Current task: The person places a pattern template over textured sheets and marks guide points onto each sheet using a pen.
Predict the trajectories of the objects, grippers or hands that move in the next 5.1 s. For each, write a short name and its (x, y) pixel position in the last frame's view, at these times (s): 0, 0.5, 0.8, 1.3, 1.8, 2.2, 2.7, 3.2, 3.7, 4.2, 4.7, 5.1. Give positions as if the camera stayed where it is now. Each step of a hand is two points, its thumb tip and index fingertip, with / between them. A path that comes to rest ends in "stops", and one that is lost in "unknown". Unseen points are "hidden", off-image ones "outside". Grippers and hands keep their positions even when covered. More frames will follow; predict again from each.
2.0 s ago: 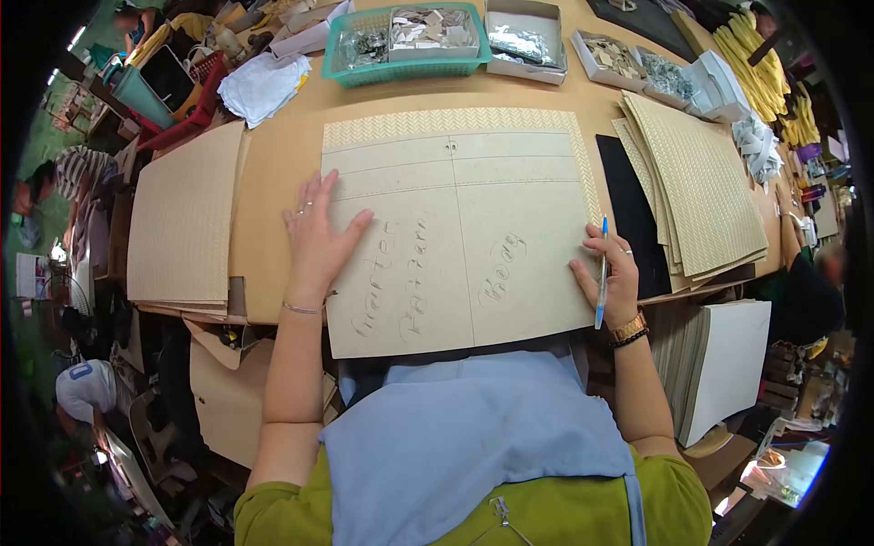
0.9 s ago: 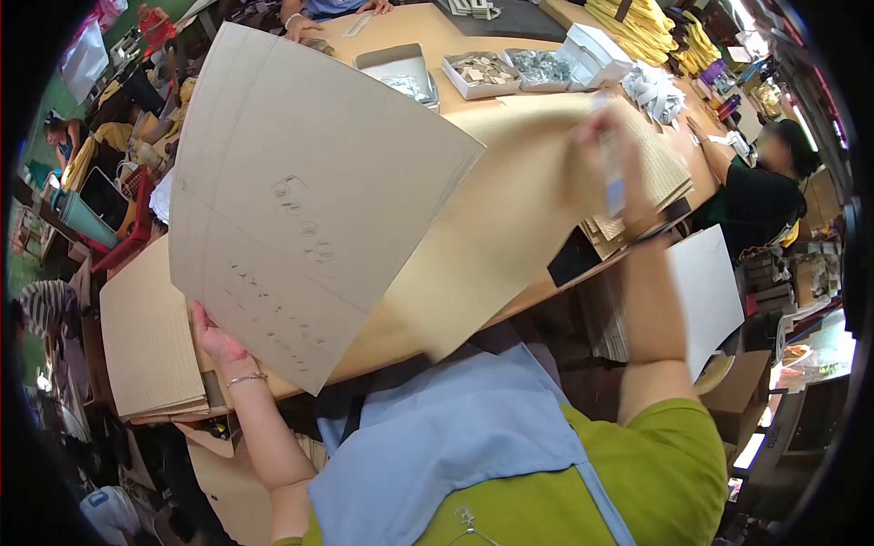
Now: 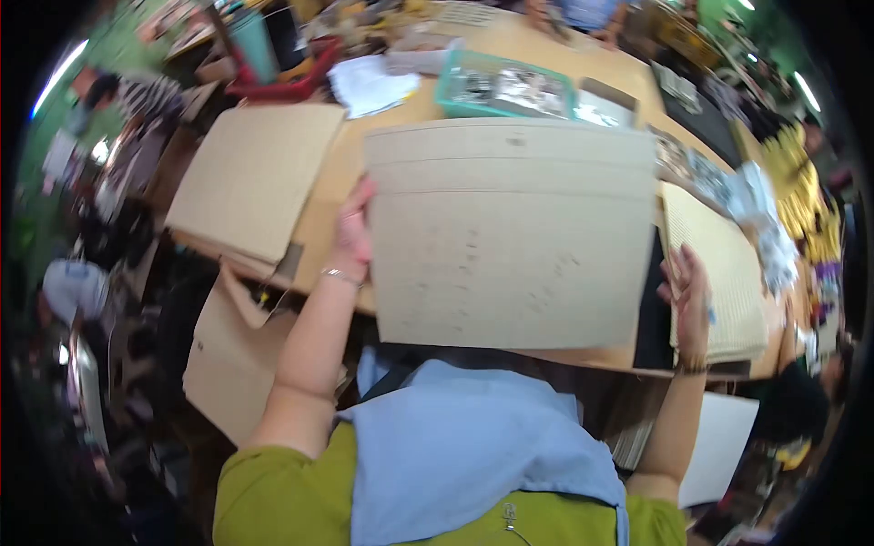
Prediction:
cardboard pattern template with handwriting: (508, 235) (601, 211) (690, 188) (599, 263) (522, 245) (517, 245) (512, 237) stops
blue ballpoint pen: (705, 303) (717, 342) (753, 361) (715, 331) (634, 291) (627, 290) (622, 281) (618, 277) (627, 234) (619, 229) stops
cream woven-texture sheet: (257, 177) (253, 179) (380, 229) (471, 237) (509, 243) stops
left hand: (368, 180)/(382, 166) (310, 190)/(290, 180) (381, 198)/(386, 192) (487, 213)/(474, 179) (441, 202)/(418, 158) (433, 188)/(415, 155) (432, 181)/(413, 152) stops
right hand: (694, 263)/(682, 251) (704, 298)/(697, 281) (760, 310)/(753, 288) (697, 295)/(691, 286) (626, 266)/(642, 246) (615, 269)/(629, 247) (611, 260)/(626, 239) (606, 260)/(622, 241) (607, 226)/(625, 209) (599, 224)/(617, 208) stops

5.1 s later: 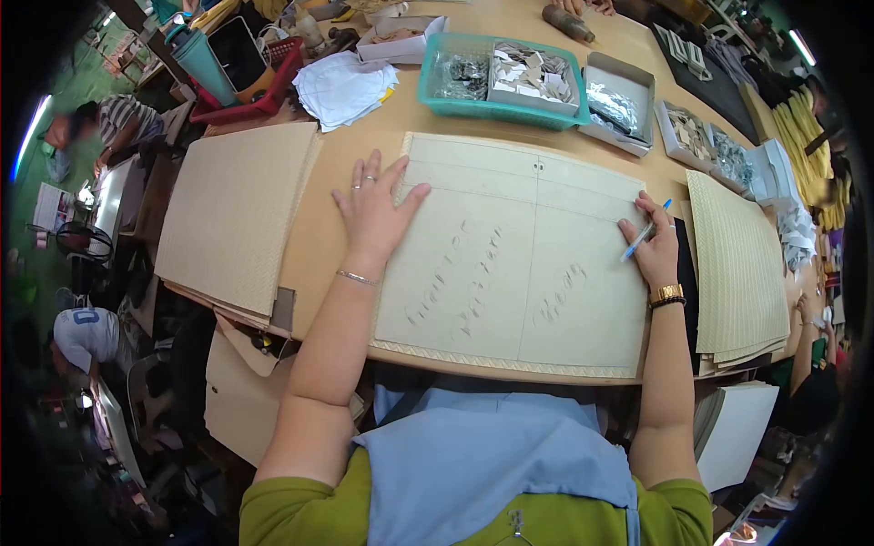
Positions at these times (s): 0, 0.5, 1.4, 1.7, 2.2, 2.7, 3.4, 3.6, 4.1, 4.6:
blue ballpoint pen: (646, 231) (644, 231) (660, 183) (583, 134) (567, 129) (564, 129) (571, 135) stops
left hand: (427, 191)/(402, 162) (425, 187)/(404, 155) (483, 216)/(460, 165) (484, 216)/(460, 165) unknown
right hand: (622, 226)/(638, 203) (621, 225)/(638, 203) (634, 158)/(621, 152) (551, 150)/(554, 154) (540, 155)/(548, 157) (538, 157)/(546, 156) (547, 152)/(554, 156) stops

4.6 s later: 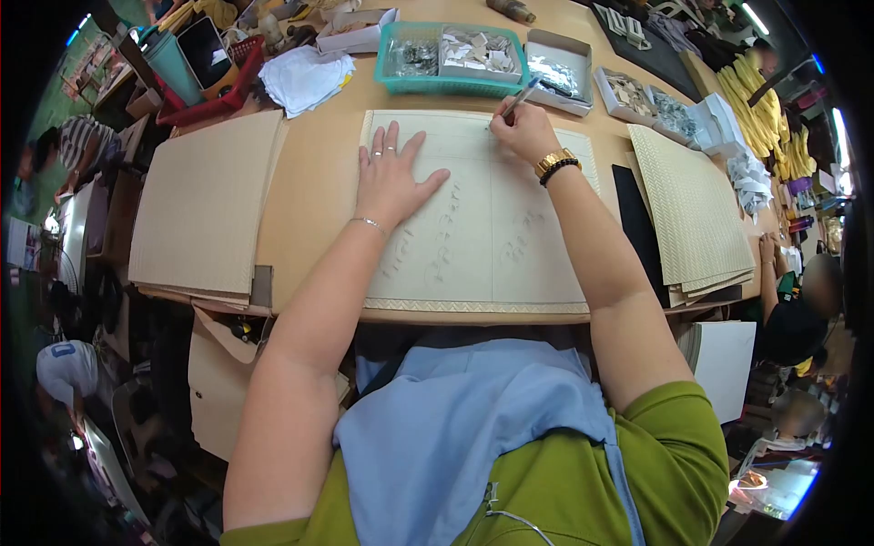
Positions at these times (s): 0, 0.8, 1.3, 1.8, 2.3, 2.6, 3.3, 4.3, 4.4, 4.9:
blue ballpoint pen: (513, 102) (425, 283) (465, 291) (606, 304) (612, 305) (610, 305) (547, 305) stops
right hand: (493, 116)/(502, 125) (397, 306)/(394, 299) (437, 303)/(434, 299) (571, 307)/(571, 304) (579, 305)/(582, 304) (576, 306)/(581, 303) (512, 309)/(513, 305) stops

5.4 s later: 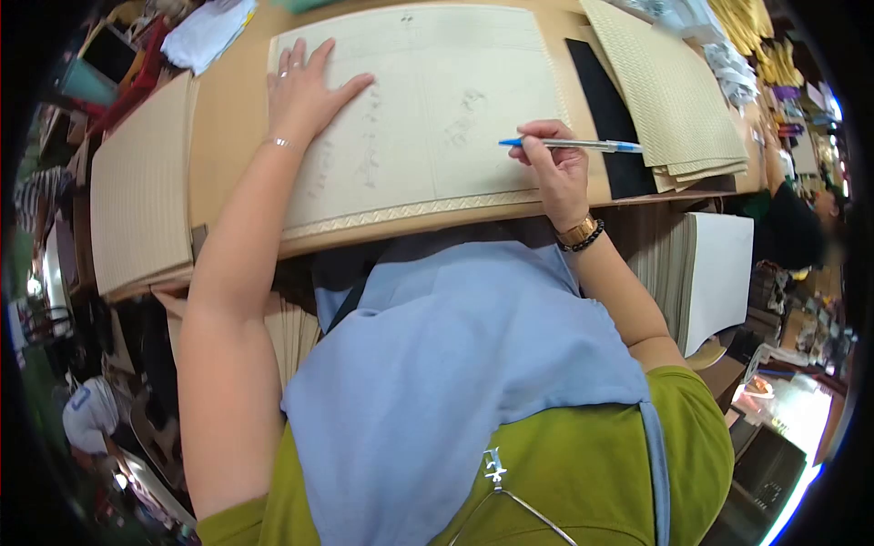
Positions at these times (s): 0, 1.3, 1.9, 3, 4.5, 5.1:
cardboard pattern template with handwriting: (421, 113) (295, 24) (334, 40) (396, 78) (420, 102) (405, 103)
blue ballpoint pen: (569, 143) (541, 117) (698, 132) (634, 132) (575, 121) (576, 86)
cream woven-texture sheet: (422, 117) (452, 113) (672, 93) (670, 78) stops
left hand: (366, 83)/(323, 42) (180, 111)/(204, 94) (188, 110)/(214, 92) (225, 81)/(233, 73) unknown
right hand: (521, 140)/(514, 133) (537, 113)/(543, 91) (688, 118)/(703, 111) (586, 90)/(571, 73) (554, 96)/(562, 68) (550, 81)/(559, 62)

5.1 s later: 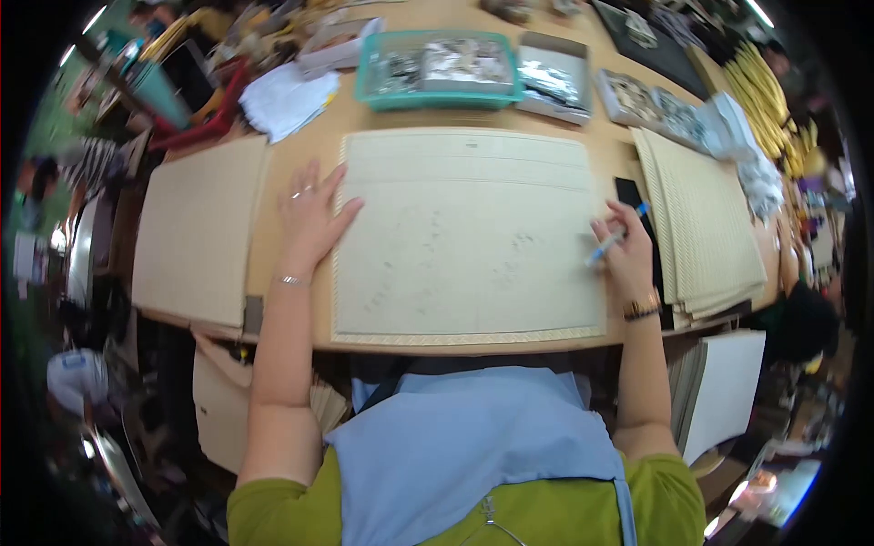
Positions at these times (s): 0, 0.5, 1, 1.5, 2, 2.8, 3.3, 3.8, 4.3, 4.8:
blue ballpoint pen: (617, 233) (588, 195) (588, 193) (589, 193) (590, 192) (592, 192) (589, 192) (589, 192) (588, 190) (600, 145)
left hand: (358, 203)/(340, 168) (356, 207)/(340, 168) (354, 205)/(341, 167) (389, 380)/(411, 320) outside outside (385, 199)/(368, 158) (388, 202)/(372, 160) (423, 203)/(420, 159) (455, 211)/(432, 160)
right hand: (596, 228)/(606, 207) (564, 199)/(579, 175) (564, 197)/(580, 174) (565, 194)/(579, 172) (564, 192)/(576, 169) (565, 190)/(577, 169) (566, 193)/(578, 170) (566, 193)/(581, 174) (565, 192)/(581, 173) (577, 126)/(562, 122)

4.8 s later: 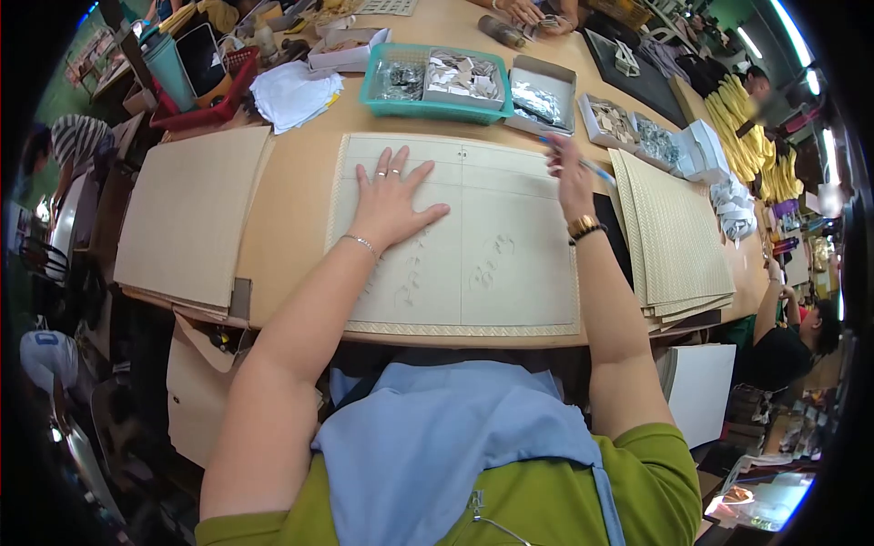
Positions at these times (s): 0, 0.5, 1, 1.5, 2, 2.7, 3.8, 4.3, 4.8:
blue ballpoint pen: (579, 160) (494, 124) (489, 129) (487, 130) (487, 130) (497, 131) stops
right hand: (559, 142)/(546, 138) (467, 139)/(474, 140) (464, 143)/(471, 143) (462, 145)/(469, 145) (462, 145)/(468, 148) (471, 145)/(477, 147) stops

